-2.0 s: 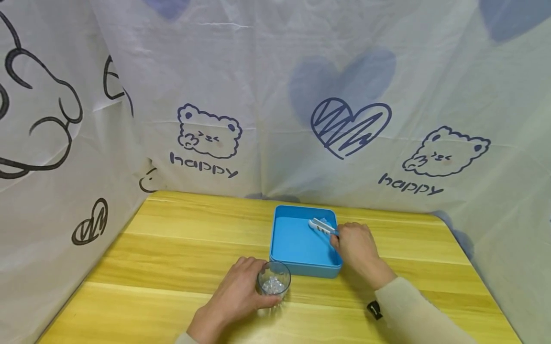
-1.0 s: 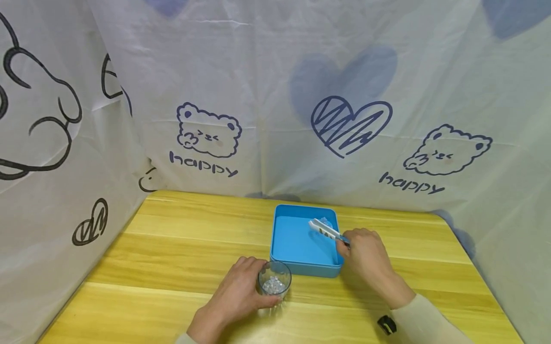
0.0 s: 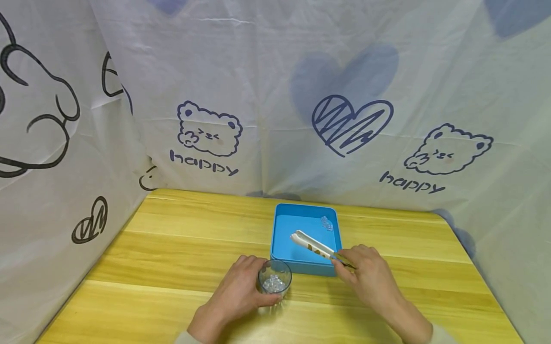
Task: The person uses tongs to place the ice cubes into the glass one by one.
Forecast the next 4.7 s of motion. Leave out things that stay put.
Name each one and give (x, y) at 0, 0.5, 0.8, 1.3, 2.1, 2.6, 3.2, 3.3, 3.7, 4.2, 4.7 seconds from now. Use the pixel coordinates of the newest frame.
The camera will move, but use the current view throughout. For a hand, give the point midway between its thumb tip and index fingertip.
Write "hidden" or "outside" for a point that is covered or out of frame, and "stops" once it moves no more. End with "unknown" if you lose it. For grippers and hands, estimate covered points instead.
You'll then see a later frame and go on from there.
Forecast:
white and gold tongs: (321, 249) (309, 268) (304, 277) (303, 278) (303, 278) (303, 277) (309, 268) (313, 261) (329, 239) (335, 228) (334, 225)
clear ice cube: (295, 235) (280, 256) (274, 266) (274, 267) hidden hidden hidden hidden hidden hidden hidden
right hand: (329, 256) (318, 273) (314, 281) (313, 282) (313, 282) (313, 281) (320, 274) (323, 269) (337, 245) (342, 236) (342, 236)

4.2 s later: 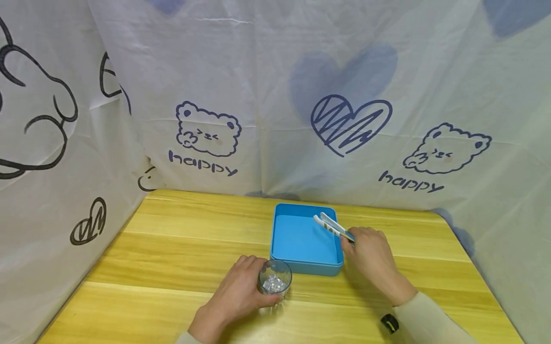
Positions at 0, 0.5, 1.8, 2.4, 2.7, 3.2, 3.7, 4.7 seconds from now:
white and gold tongs: (334, 227) (334, 225) (329, 228) (327, 231) (327, 231) (329, 233) (329, 236) (323, 249)
clear ice cube: hidden hidden (321, 223) (316, 224) (316, 224) (317, 225) (313, 225) (301, 235)
right hand: (341, 236) (341, 236) (335, 238) (333, 240) (334, 241) (336, 243) (336, 245) (330, 256)

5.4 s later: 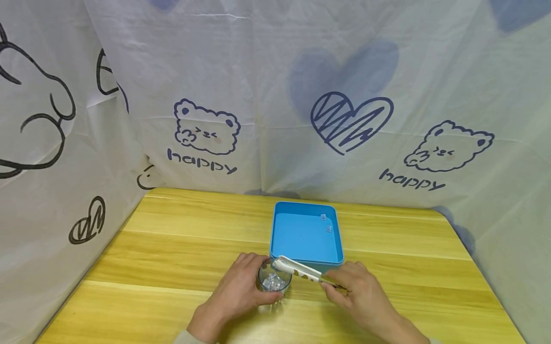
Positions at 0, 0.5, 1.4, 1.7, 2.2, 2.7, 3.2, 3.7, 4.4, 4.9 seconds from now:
white and gold tongs: (306, 272) (305, 276) (306, 277) (307, 277) (306, 277) (307, 275) (321, 251) (331, 231) stops
right hand: (316, 278) (315, 281) (316, 281) (316, 281) (316, 281) (317, 279) (329, 258) (338, 240) stops

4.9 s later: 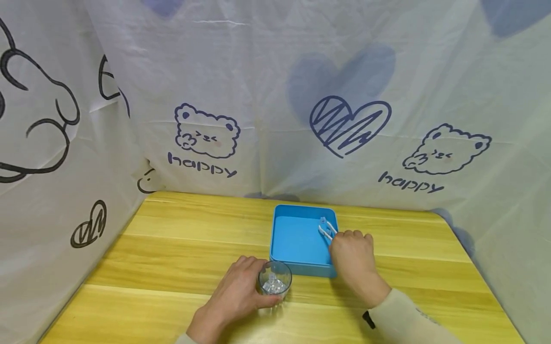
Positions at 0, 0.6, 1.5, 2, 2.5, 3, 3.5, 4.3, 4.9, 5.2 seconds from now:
white and gold tongs: (329, 232) (327, 241) (330, 245) (332, 245) (331, 246) (329, 248) (328, 250) (308, 278) stops
clear ice cube: (326, 230) (319, 236) (319, 239) (317, 236) (315, 235) (309, 235) (305, 237) (277, 266) stops
right hand: (335, 244) (335, 252) (338, 257) (340, 256) (338, 255) (337, 257) (336, 259) (320, 284) stops

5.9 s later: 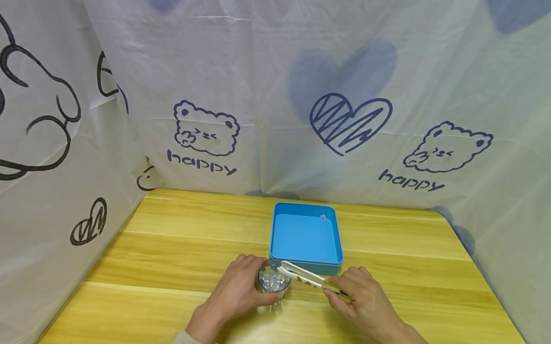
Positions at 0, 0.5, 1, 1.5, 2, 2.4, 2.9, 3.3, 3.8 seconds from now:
white and gold tongs: (310, 278) (311, 275) (322, 251) (327, 239) (336, 226) (332, 224) (329, 224) stops
right hand: (320, 282) (321, 281) (331, 258) (336, 247) (341, 237) (337, 236) (334, 233) stops

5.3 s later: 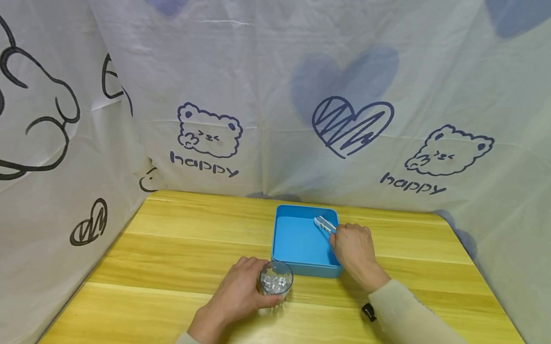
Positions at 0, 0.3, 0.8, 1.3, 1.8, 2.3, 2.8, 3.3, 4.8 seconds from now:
white and gold tongs: (326, 226) (325, 226) (326, 232) (329, 239) (326, 248) (303, 275) (306, 282) (308, 283) (398, 261)
clear ice cube: (318, 220) (315, 220) (315, 225) (313, 229) (304, 234) (275, 263) (277, 272) hidden hidden
right hand: (332, 235) (331, 236) (334, 242) (336, 250) (333, 256) (314, 280) (315, 286) (319, 287) (400, 278)

